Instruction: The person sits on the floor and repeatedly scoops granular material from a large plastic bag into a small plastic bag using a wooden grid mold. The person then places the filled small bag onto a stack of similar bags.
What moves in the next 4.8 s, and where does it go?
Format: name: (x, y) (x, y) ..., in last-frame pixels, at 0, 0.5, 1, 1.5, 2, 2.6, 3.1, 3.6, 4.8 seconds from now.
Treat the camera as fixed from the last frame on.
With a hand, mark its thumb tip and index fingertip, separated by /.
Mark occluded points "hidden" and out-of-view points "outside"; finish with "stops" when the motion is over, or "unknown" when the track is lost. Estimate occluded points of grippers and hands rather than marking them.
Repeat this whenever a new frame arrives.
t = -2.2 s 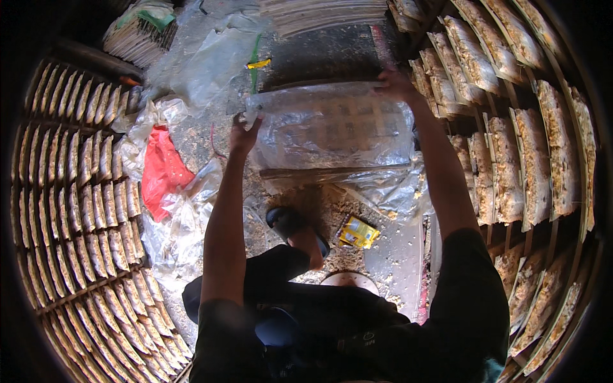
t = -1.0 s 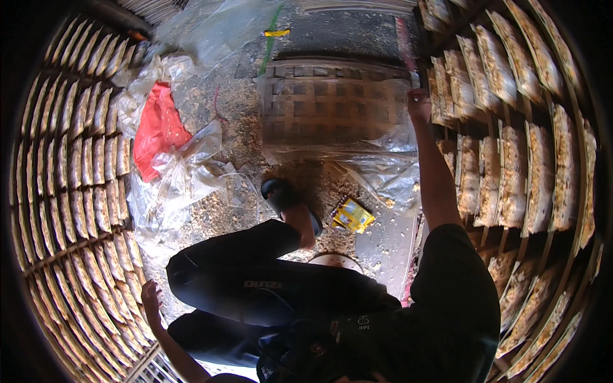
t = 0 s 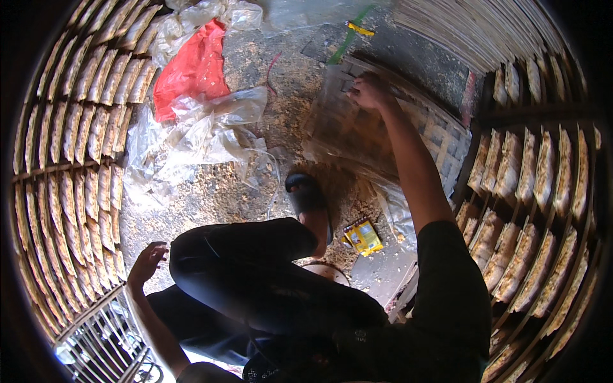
clear plastic liner sheet: (388, 129) (295, 156) stops
woven bamboo lattice tray: hidden hidden hidden hidden (219, 359) (256, 321) (241, 324) (190, 344) (192, 244)
left hand: (161, 250)/(164, 246) (161, 248)/(163, 243) (160, 253)/(160, 245) (142, 228)/(164, 208) (126, 262)/(130, 245) (261, 302)/(256, 307) (256, 318)/(251, 323) (189, 356)/(186, 357) (172, 228)/(178, 209)
right hand: (350, 92)/(358, 90) (356, 77)/(361, 65) (361, 146)/(369, 124) (113, 221)/(90, 200) (190, 166)/(187, 146) (185, 133)/(185, 112) (173, 180)/(172, 148) (172, 190)/(167, 158) (178, 164)/(179, 131)

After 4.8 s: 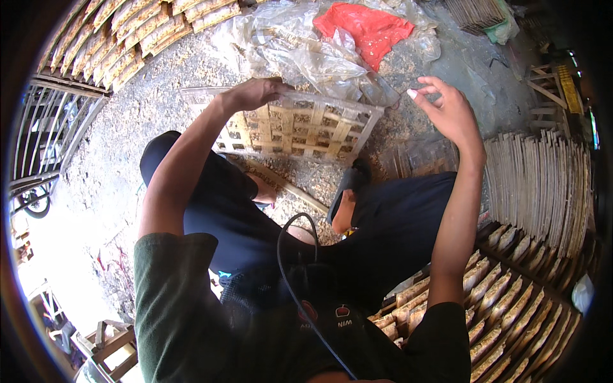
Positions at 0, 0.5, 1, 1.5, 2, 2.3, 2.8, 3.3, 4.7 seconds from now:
woven bamboo lattice tray: (285, 126) (281, 120) (254, 127) (252, 131) stops
crumpled translucent plastic sheet: (321, 62) (321, 62) (321, 62) (321, 62) (301, 61) (255, 43) (222, 63) (306, 34) (366, 70)
left hand: (287, 98)/(293, 91) (261, 87)/(268, 78) (245, 94)/(244, 82) (257, 78)/(247, 83) (249, 48)/(243, 50) (215, 8)/(209, 5) (159, 31)/(164, 37) outside (251, 89)/(248, 77)
right hand: (415, 95)/(422, 82) (415, 88)/(421, 75) (411, 96)/(416, 82) (402, 113)/(409, 95) (400, 114)/(406, 95) (384, 101)/(390, 81) (373, 111)/(378, 90) (321, 91)/(335, 63) (400, 47)/(400, 39)

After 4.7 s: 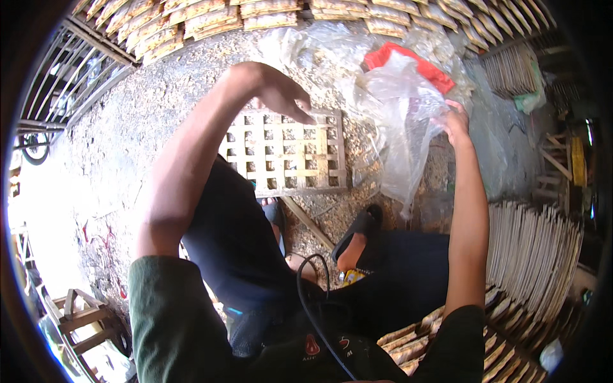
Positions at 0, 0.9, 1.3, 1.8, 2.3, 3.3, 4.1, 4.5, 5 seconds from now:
crumpled translucent plastic sheet: (404, 120) (387, 100) stops
crumpled translucent plastic sheet: (311, 50) (290, 46) (328, 6) (348, 70) (350, 88) (341, 109) (360, 103) (382, 116) (391, 89)
left hand: (311, 123)/(304, 104) (277, 145)/(276, 126) (316, 58)/(295, 17) (309, 69)/(307, 40) (313, 48)/(301, 40) (346, 117)/(378, 111) (326, 65)/(323, 63) (386, 40)/(410, 64) outside
right hand: (444, 108)/(445, 100) (292, 59)/(298, 53) outside (452, 109)/(452, 105) (429, 123)/(436, 101) (357, 146)/(361, 95) (402, 106)/(426, 83) (363, 147)/(417, 92) (438, 96)/(433, 87)

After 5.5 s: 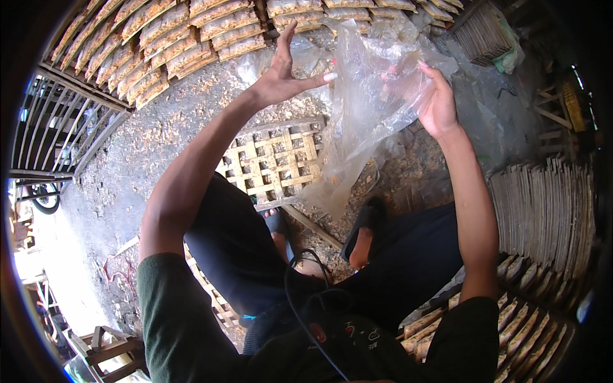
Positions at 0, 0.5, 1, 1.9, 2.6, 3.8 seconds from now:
crumpled translucent plastic sheet: (369, 101) (360, 106) (378, 82) (345, 90) (340, 107) (379, 90)
left hand: (332, 86)/(295, 24) (316, 85)/(310, 68) (317, 79)/(315, 66) (328, 61)/(344, 68) (339, 73)/(352, 86) (331, 108)/(325, 76)
right hand: (423, 65)/(397, 62) (416, 66)/(405, 61) (450, 56)/(436, 50) (340, 108)/(359, 59) (372, 74)/(374, 57) (408, 63)/(413, 49)

